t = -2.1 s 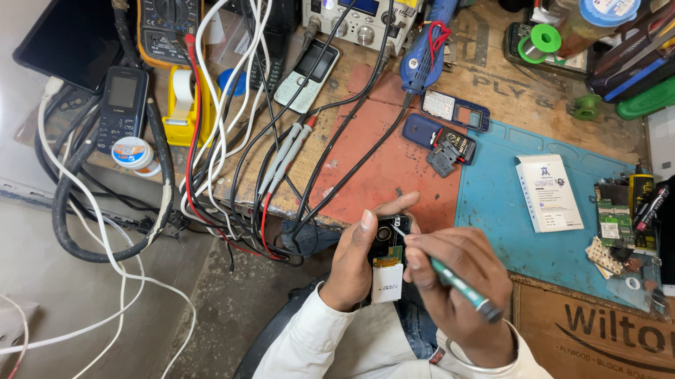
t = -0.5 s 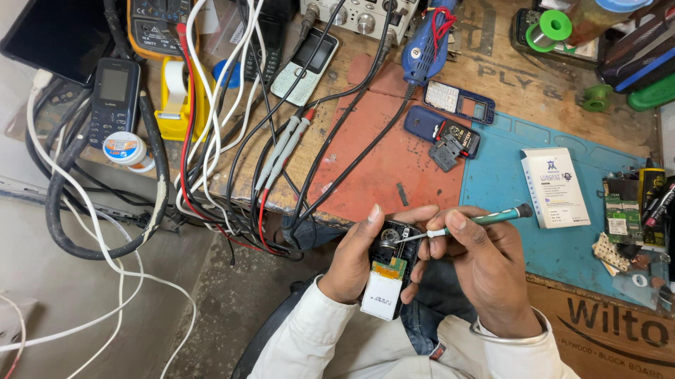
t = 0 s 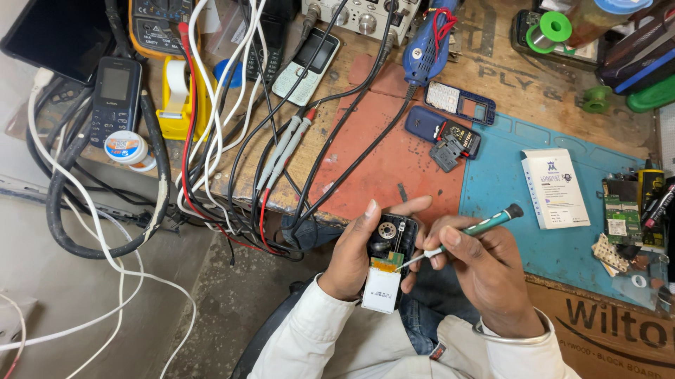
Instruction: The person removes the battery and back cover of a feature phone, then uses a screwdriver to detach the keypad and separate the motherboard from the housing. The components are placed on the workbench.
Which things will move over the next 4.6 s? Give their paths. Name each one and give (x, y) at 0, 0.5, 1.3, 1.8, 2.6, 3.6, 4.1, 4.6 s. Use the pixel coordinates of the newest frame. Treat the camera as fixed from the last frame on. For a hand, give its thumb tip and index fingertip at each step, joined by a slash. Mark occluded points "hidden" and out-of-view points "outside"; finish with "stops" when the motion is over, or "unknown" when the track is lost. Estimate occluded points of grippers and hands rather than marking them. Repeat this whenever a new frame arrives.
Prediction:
green-handled screwdriver: (466, 233) (422, 273) (440, 265) (494, 260) (509, 264) (514, 282) (534, 284) (487, 303)
black plastic phone housing: (389, 253) (350, 226) (352, 230) (360, 224) (385, 190) stops
green phone motherboard with LCD: (384, 279) (365, 243) (388, 246) (440, 232) (454, 235) (447, 259) (415, 246) (401, 245)
left hand: (369, 202)/(424, 202) (301, 202)/(343, 169) (303, 210)/(344, 175) (331, 225)/(340, 183) (390, 206)/(383, 182) (419, 282)/(410, 191) (409, 272)/(406, 202) (395, 264)/(384, 189)
right hand: (456, 230)/(435, 239) (372, 278)/(407, 244) (390, 277)/(424, 243) (437, 263)/(480, 229) (449, 265)/(495, 233) (446, 288)/(503, 253) (509, 266)/(511, 249) (430, 291)/(474, 281)

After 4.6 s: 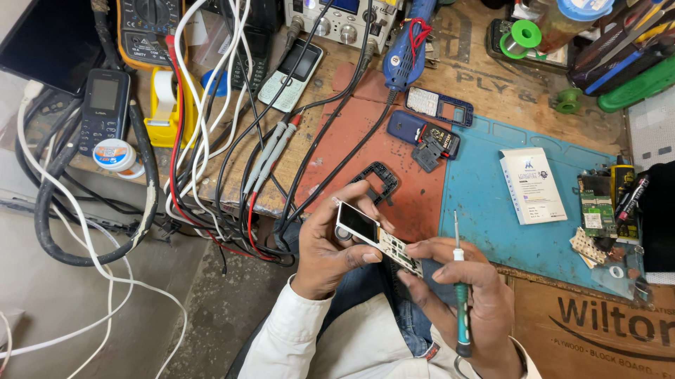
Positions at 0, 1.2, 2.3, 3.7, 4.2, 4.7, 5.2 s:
green-handled screwdriver: (461, 290) (528, 252) (540, 252) (497, 249) (498, 252) (501, 250) (504, 248)
black plastic phone housing: (362, 189) (372, 196) (368, 152) (357, 152) stops
green phone motherboard with LCD: (380, 239) (449, 218) (462, 217) (426, 186) (426, 190) stops
white keypad dome sheet: (400, 254) hidden hidden (432, 204) stops
left hand: (375, 257)/(363, 186) (400, 230)/(409, 189) (369, 174)/(343, 156) (421, 203)/(418, 177) (423, 206)/(417, 181) stops
right hand: (409, 281)/(448, 269) (480, 233)/(515, 225) (491, 231)/(527, 224) (446, 231)/(480, 230) stops

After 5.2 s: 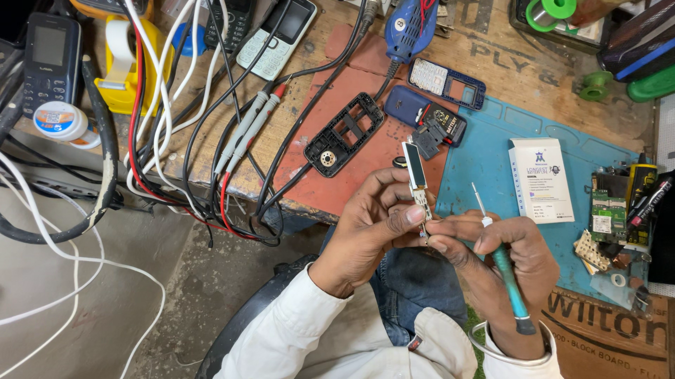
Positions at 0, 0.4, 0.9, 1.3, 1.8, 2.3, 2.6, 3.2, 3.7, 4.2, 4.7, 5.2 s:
green-handled screwdriver: (502, 263) (502, 263) (489, 273) (483, 266) (508, 259) (516, 265) (525, 256) (540, 251) (609, 244) (540, 139) (491, 155) (507, 265)
white keypad dome sheet: (422, 208) (423, 209) (423, 212) (428, 215) (430, 214) (433, 216) (442, 216) (450, 206) (511, 182) (473, 100) (452, 117) (453, 118)
left hand: (416, 210)/(412, 177) (417, 209)/(412, 177) (418, 210)/(414, 177) (418, 214)/(420, 178) (414, 209)/(419, 176) (415, 213)/(419, 179) (421, 217)/(423, 179) (417, 216)/(421, 179) (413, 213)/(419, 178) (411, 215)/(418, 179) (404, 209)/(415, 176) (398, 205)/(414, 176)
right hand: (440, 242)/(477, 238) (440, 239)/(476, 237) (434, 239)/(478, 246) (432, 235)/(476, 241) (462, 233)/(499, 230) (456, 234)/(505, 236) (467, 224)/(517, 230) (481, 212)/(536, 227) (549, 196)/(608, 218) (492, 116)/(529, 125) (472, 147)/(489, 139) (474, 230)/(501, 239)

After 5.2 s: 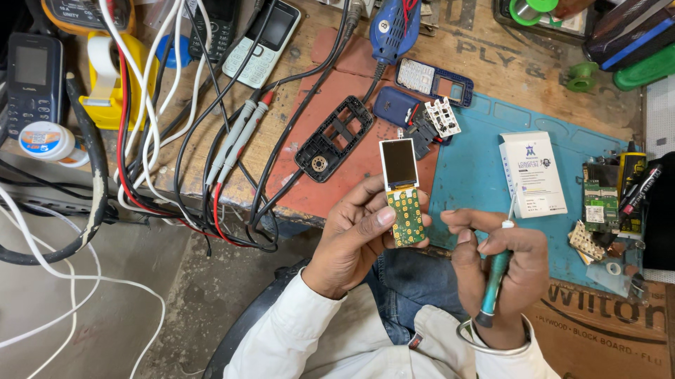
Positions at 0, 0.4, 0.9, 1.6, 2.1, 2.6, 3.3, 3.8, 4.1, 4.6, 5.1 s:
green-handled screwdriver: (500, 263) (492, 280) (456, 297) (442, 306) (437, 301) (470, 269) (466, 226) (465, 209) (462, 212) (463, 218) (461, 221)
green phone motherboard with LCD: (402, 192) (399, 191) (394, 192) (392, 194) (392, 195) (399, 217) (401, 213) (403, 208) (400, 209) (401, 217) (399, 219)
left hand: (389, 209)/(405, 178) (382, 209)/(402, 180) (378, 211)/(394, 177) (376, 213)/(392, 176) (375, 213)/(393, 176) (393, 232)/(391, 197) (393, 231)/(396, 214) (394, 227)/(393, 199) (392, 230)/(389, 200) (299, 267)/(302, 253) (152, 212)/(106, 212)
right hand: (466, 229)/(493, 237) (458, 247)/(485, 255) (395, 266)/(447, 284) (393, 261)/(433, 294) (385, 261)/(427, 286) (417, 252)/(460, 248) (427, 208)/(447, 206) (427, 189)/(454, 199) (425, 189)/(451, 197) (424, 196)/(450, 202) (422, 199)/(449, 206)

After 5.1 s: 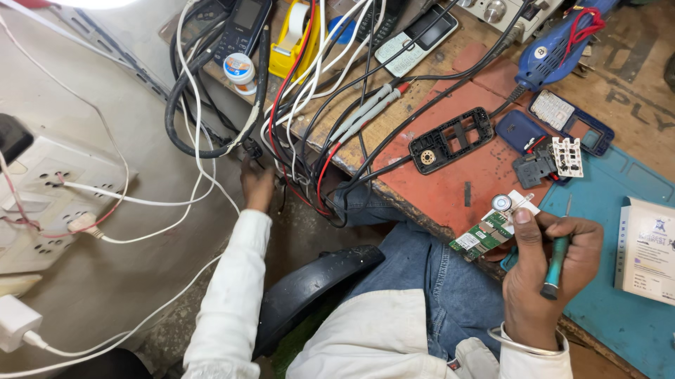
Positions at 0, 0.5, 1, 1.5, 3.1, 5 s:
green-handled screwdriver: (558, 253) (550, 253) (554, 255) (559, 256) (557, 262) (556, 270)
black power plug with cord: (251, 151) (240, 153) (255, 157) (256, 184) (133, 208) (224, 159)
left hand: (273, 150)/(242, 138) (254, 128)/(235, 124) (273, 139)/(262, 130) (276, 165)/(257, 164) (123, 185)/(115, 190) (154, 177)/(122, 190)
right hand: (523, 218)/(550, 234) (515, 218)/(546, 233) (518, 218)/(548, 233) (523, 223)/(549, 241) (522, 226)/(549, 241) (532, 231)/(551, 242)

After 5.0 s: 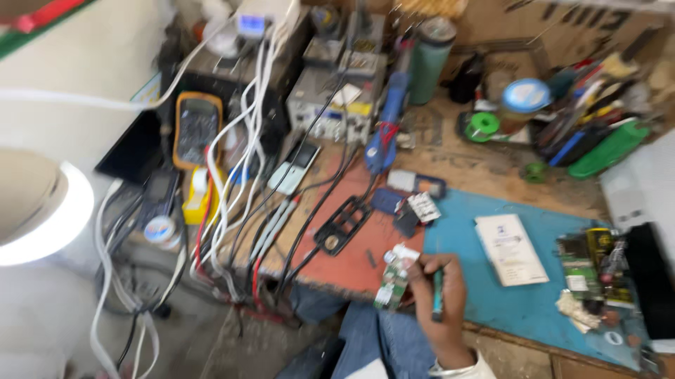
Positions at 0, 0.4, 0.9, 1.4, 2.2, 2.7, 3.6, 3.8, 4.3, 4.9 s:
green-handled screwdriver: (438, 290) (434, 302) (434, 295) (434, 288) (438, 283) (441, 279) (441, 282) (441, 280) (440, 281) (435, 286)
black power plug with cord: (160, 311) outside outside outside outside outside outside outside stops
left hand: (89, 356)/outside outside outside outside outside outside outside outside outside (210, 347)/(209, 378)
right hand: (411, 268)/(426, 270) (402, 271)/(404, 269) (402, 269)/(402, 266) (402, 267)/(417, 266) (409, 271)/(423, 267) (412, 268)/(425, 264) (414, 272)/(429, 275) (414, 269)/(431, 274) (412, 273)/(428, 274) (406, 263)/(425, 266)

